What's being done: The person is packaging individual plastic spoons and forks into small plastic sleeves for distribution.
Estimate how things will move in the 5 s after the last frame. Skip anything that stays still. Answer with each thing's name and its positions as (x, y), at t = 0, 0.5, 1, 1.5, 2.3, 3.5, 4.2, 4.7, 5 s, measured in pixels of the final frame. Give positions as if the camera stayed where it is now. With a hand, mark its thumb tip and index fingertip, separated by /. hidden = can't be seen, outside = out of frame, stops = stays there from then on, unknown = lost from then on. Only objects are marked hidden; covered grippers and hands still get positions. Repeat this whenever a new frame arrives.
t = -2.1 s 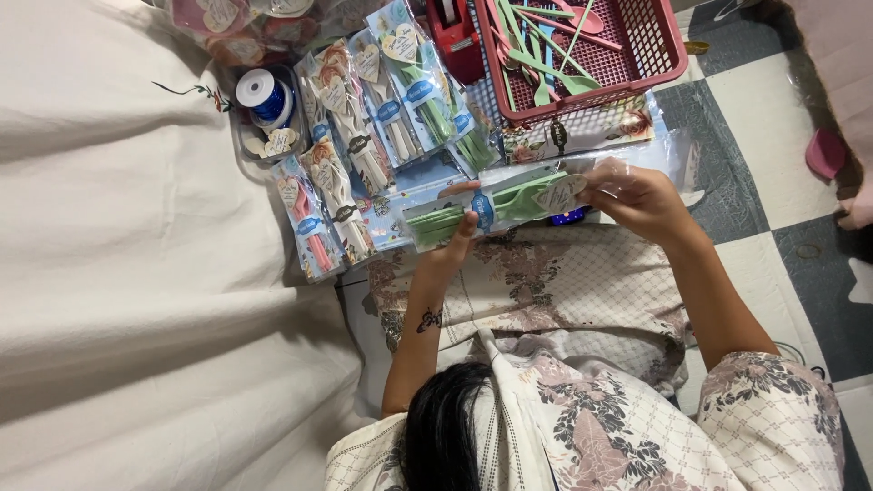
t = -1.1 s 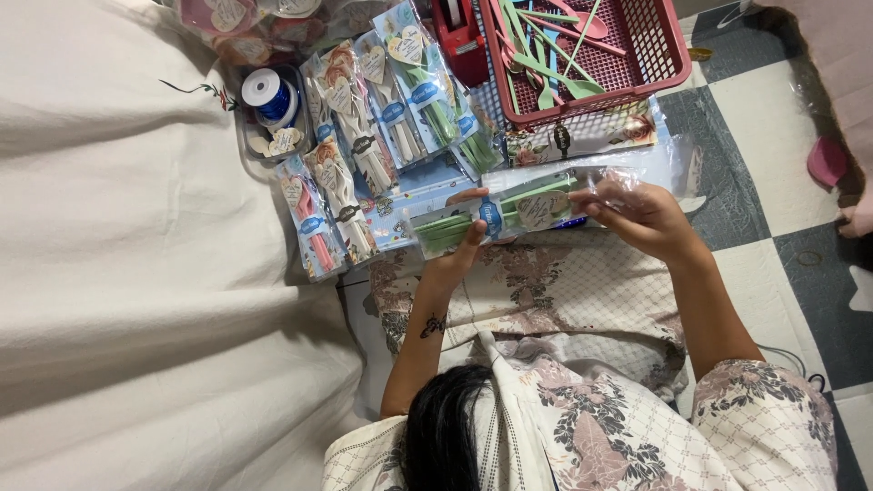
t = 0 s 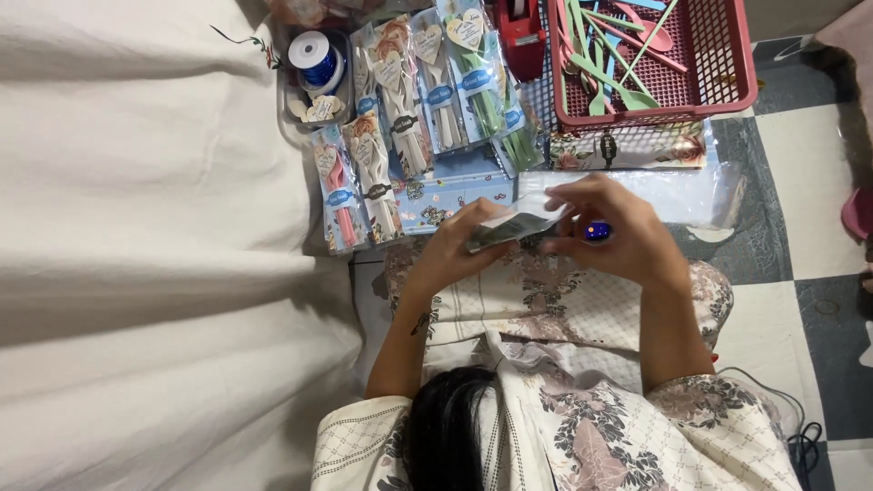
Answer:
green cutlery set in clear sleeve: (513, 228) (506, 225) (487, 235) (490, 186) (473, 247) (503, 275) (497, 311) stops
left hand: (512, 248)/(508, 217) (486, 255)/(489, 244) (470, 274)/(472, 278) (469, 186)/(472, 182) (456, 219)/(474, 224) (516, 253)/(512, 208) (494, 282)/(521, 278) (491, 282)/(506, 274) (489, 282)/(505, 273)
right hand: (557, 236)/(562, 188) (533, 233)/(532, 228) (513, 270)/(526, 273) (522, 177)/(515, 172) (505, 248)/(512, 243) (521, 219)/(520, 199) (542, 77)/(544, 21) (563, 20)/(553, 8) (559, 24)/(557, 21)

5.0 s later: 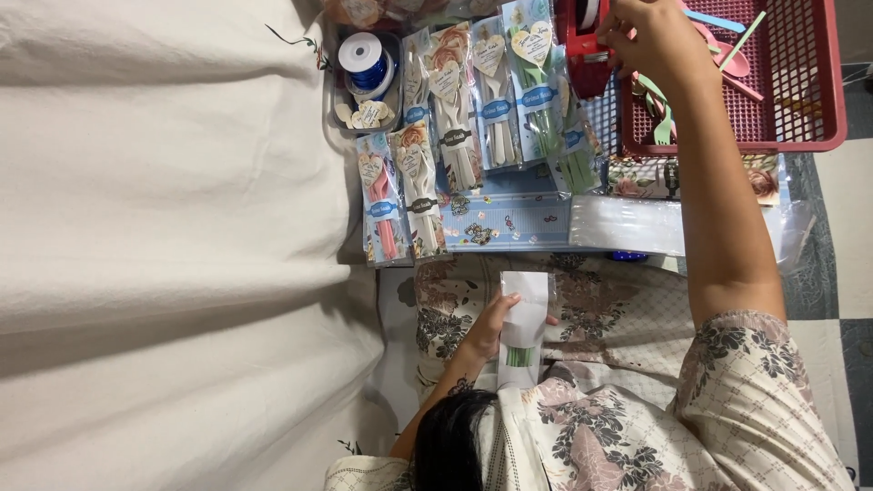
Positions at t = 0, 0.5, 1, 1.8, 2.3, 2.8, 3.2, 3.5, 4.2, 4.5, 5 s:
green cutlery set in clear sleeve: (522, 327) (522, 328) (518, 306) (541, 282) (521, 325) (467, 263) (459, 155) (435, 165) stops
left hand: (516, 298)/(532, 289) (520, 300)/(534, 290) (513, 266)/(534, 246) (534, 239)/(543, 223) (525, 277)/(533, 279) (457, 243)/(458, 230) (398, 241)/(355, 215) (399, 237)/(358, 209) (395, 237)/(360, 208) (512, 254)/(505, 215) (562, 270)/(572, 237)
right hand: (611, 37)/(608, 34) (600, 68)/(597, 56) (587, 103)/(588, 93) (553, 250)/(554, 250) (546, 332)/(534, 305) (507, 310)/(493, 265) (484, 191)/(481, 139) (453, 213)/(456, 153) (531, 298)/(518, 265) (721, 262)/(719, 245) (768, 230)/(785, 212)

